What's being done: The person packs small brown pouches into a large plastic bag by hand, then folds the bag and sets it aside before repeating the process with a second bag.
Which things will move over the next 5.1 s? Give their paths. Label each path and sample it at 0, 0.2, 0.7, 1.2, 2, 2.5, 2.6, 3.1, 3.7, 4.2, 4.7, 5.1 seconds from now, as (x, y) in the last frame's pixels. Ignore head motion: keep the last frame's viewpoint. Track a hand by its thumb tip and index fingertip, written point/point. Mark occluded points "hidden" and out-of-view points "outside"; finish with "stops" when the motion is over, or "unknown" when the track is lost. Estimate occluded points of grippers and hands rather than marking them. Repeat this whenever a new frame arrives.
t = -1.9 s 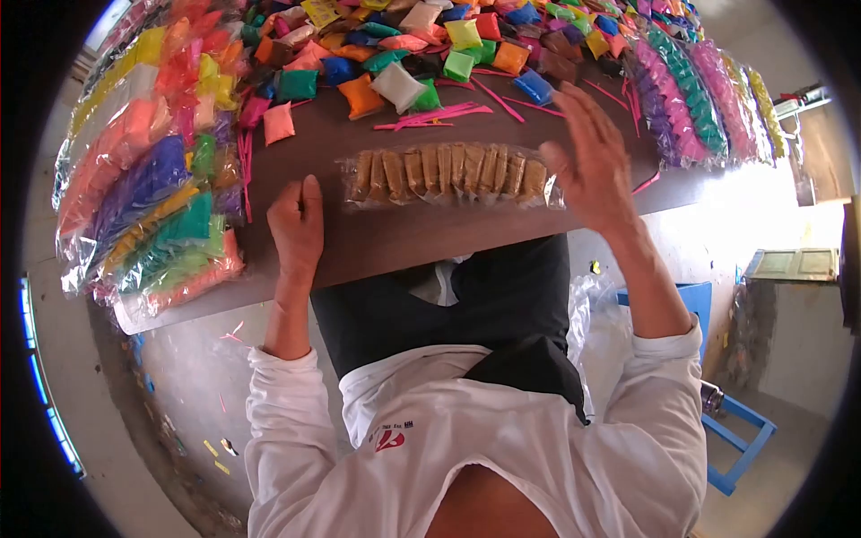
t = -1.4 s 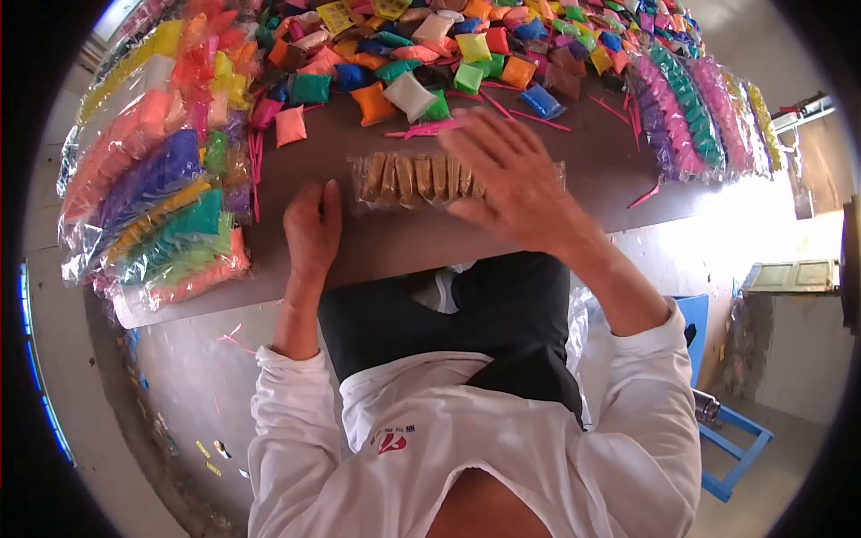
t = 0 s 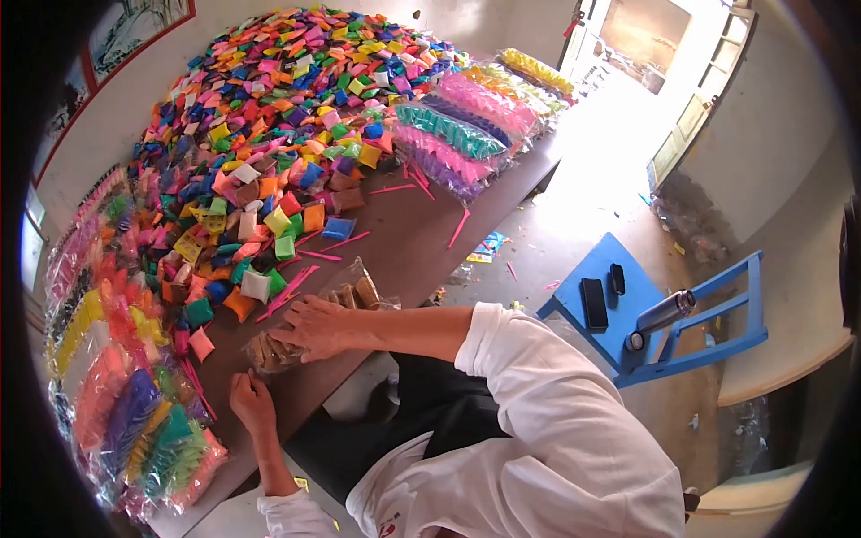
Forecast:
clear plastic bag of brown pouches: (320, 320) (319, 315) (347, 278) (372, 236) (309, 314) (304, 320) (309, 320) (309, 315) (303, 321) (301, 313) (302, 311) (290, 314)
left hand: (250, 372)/(252, 384) (249, 372)/(251, 384) (251, 369)/(254, 383) (253, 366)/(254, 379) (246, 370)/(252, 381) (255, 367)/(254, 377) (250, 369)/(253, 378) (245, 368)/(253, 376) (250, 371)/(255, 377) (255, 374)/(256, 379) (266, 356)/(262, 362) (247, 346)/(257, 356)
right hand: (308, 361)/(274, 333) (305, 354)/(274, 329) (323, 295)/(304, 267) (355, 246)/(342, 217) (298, 341)/(271, 311) (326, 346)/(291, 306) (322, 347)/(288, 313) (314, 325)/(292, 304) (307, 355)/(263, 330) (285, 340)/(265, 328) (270, 332)/(273, 333) (251, 322)/(243, 308)

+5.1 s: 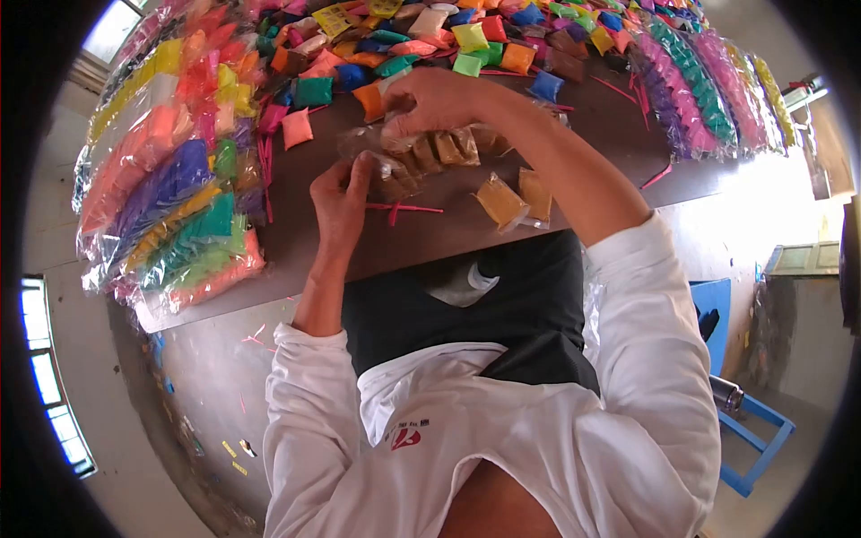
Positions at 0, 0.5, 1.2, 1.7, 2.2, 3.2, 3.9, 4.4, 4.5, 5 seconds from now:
left hand: (366, 157)/(370, 173) (355, 157)/(363, 179) stops
right hand: (391, 130)/(384, 108) (557, 120)/(547, 87) (530, 110)/(543, 85) (532, 112)/(539, 97) (503, 145)/(512, 116) (516, 126)/(508, 108) (499, 130)/(492, 86) (511, 133)/(508, 88) (513, 123)/(505, 91) (482, 92)/(475, 86)

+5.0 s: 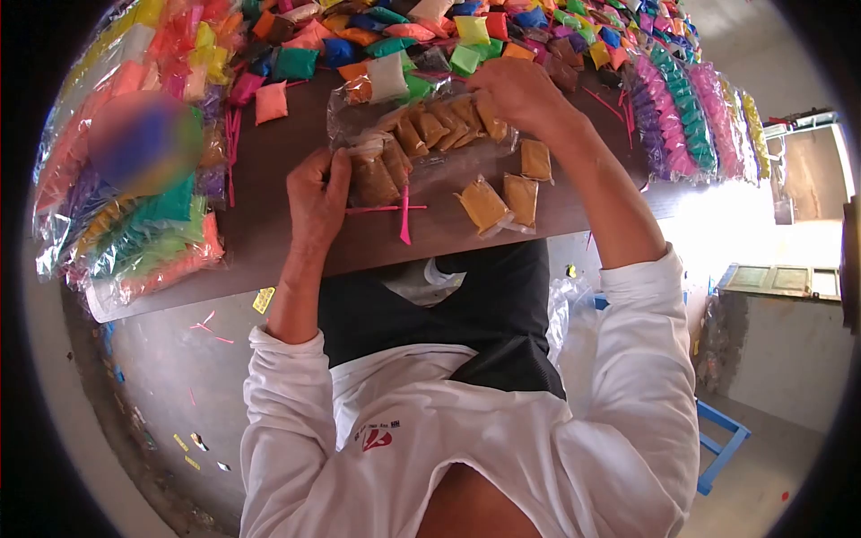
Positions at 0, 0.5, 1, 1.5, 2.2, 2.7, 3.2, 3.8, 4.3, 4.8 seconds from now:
clear plastic bag of brown pouches: (424, 130) (422, 131) (418, 138) (425, 157) (424, 164) (428, 159) (449, 138) (440, 140) (431, 151) (443, 151)
thin pink plastic stick: (387, 208) (387, 208) (387, 208) (387, 208) (387, 208) (379, 213) (316, 171) (302, 171) stops
left hand: (343, 152)/(338, 173) (341, 151)/(334, 171) (341, 154)/(339, 166) (339, 153)/(337, 164) (333, 157)/(333, 167) (330, 143)/(329, 162) (351, 101)/(349, 128) (345, 119)/(342, 140) stops
right hand: (481, 89)/(474, 81) (486, 96)/(484, 85) (406, 128)/(407, 100) (395, 149)/(396, 129) (383, 123)/(390, 122) (395, 291)/(396, 236) (322, 258)/(317, 217) (460, 119)/(462, 100) (434, 119)/(430, 115) (491, 134)/(474, 120)

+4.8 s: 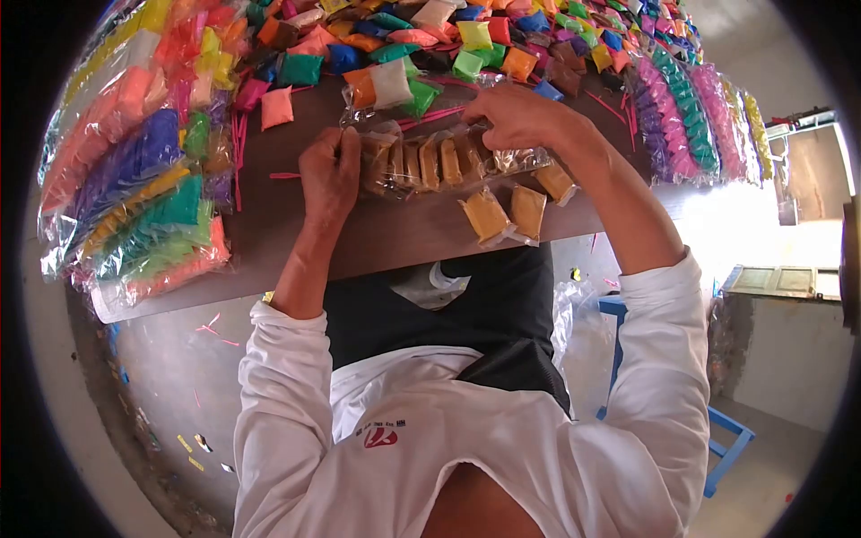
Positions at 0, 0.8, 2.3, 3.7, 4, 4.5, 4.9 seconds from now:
small brown pouch: (486, 215) (486, 215) (535, 100) (498, 123) (501, 126) (496, 113) (482, 98)
right hand: (494, 139)/(478, 125) (451, 134)/(455, 127) (535, 108)/(537, 84) (498, 130)/(490, 106) (503, 126)/(495, 100) (495, 115)/(490, 91) (484, 94)/(494, 94)

